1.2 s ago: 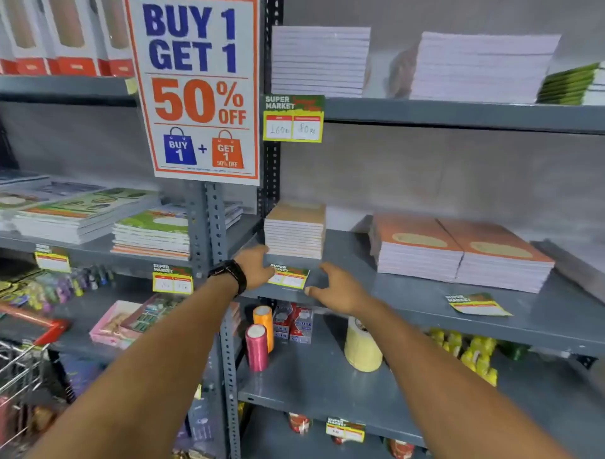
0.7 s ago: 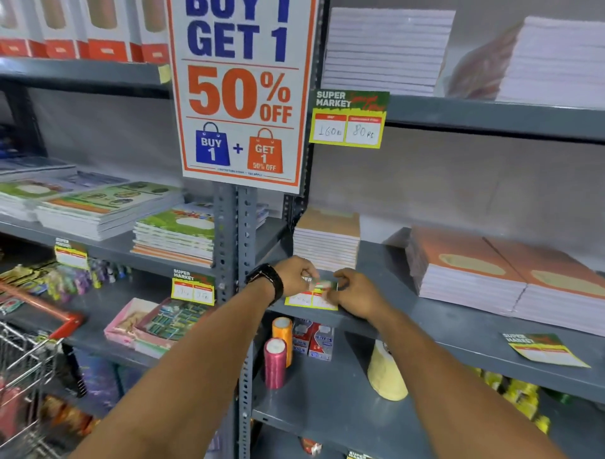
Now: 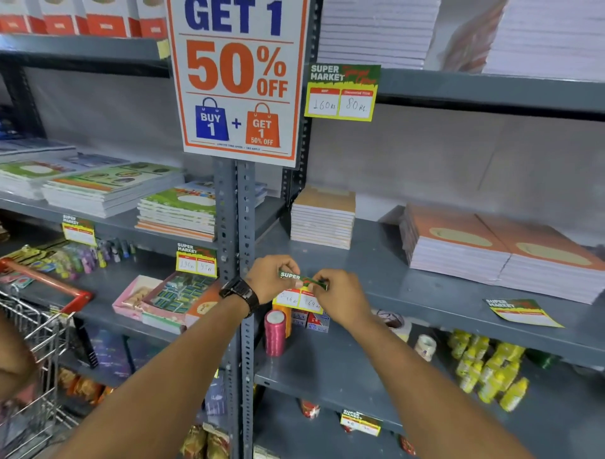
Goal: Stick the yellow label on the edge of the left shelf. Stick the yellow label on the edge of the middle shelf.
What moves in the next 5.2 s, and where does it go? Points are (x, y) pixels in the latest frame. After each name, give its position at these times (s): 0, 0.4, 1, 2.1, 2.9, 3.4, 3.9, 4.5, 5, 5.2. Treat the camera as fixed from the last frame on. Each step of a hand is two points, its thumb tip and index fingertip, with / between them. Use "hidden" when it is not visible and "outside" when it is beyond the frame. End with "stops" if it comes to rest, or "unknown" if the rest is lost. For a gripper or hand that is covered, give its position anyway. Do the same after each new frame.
yellow and green price label: (523, 312) (523, 312) (523, 312) (525, 312) (546, 326) (529, 351) (526, 346) (518, 345) (526, 347) (539, 353)
left hand: (300, 284)/(296, 277) (302, 280)/(301, 277) (298, 278)/(296, 272) (506, 306)/(477, 282) (536, 314)/(536, 312) (528, 340)/(521, 334) (522, 337)/(514, 328) (517, 337)/(497, 317) (494, 336)/(502, 316) (572, 337)/(569, 316)
right hand: (314, 285)/(312, 285) (317, 285)/(319, 283) (321, 284)/(322, 281) (538, 312)/(542, 291) (549, 322)/(548, 319) (543, 349)/(538, 344) (539, 347)/(537, 343) (536, 350)/(544, 339) (553, 348)/(543, 334) outside

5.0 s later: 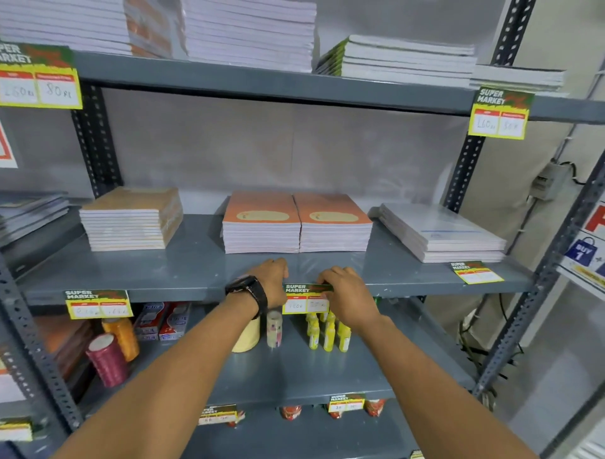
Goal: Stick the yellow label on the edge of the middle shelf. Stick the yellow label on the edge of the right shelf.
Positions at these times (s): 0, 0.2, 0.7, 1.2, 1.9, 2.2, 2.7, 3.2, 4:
yellow and green price label: (475, 273) (475, 273) (477, 273) (478, 272) (491, 298) (488, 299) (488, 299) (485, 298) (481, 296)
left hand: (282, 297)/(286, 279) (330, 281)/(329, 265) (456, 274)/(449, 266) (472, 268)/(467, 258) (488, 286)/(484, 285) (481, 288)/(474, 287) (479, 286)/(470, 285) (477, 287)/(462, 277) (469, 293)/(460, 277)
right hand: (327, 293)/(320, 284) (381, 282)/(367, 276) (481, 270)/(488, 261) (479, 279)/(483, 259) (495, 295)/(498, 288) (491, 293)/(494, 290) (491, 291)/(495, 291) (490, 290)/(503, 284) (493, 287)/(501, 280)

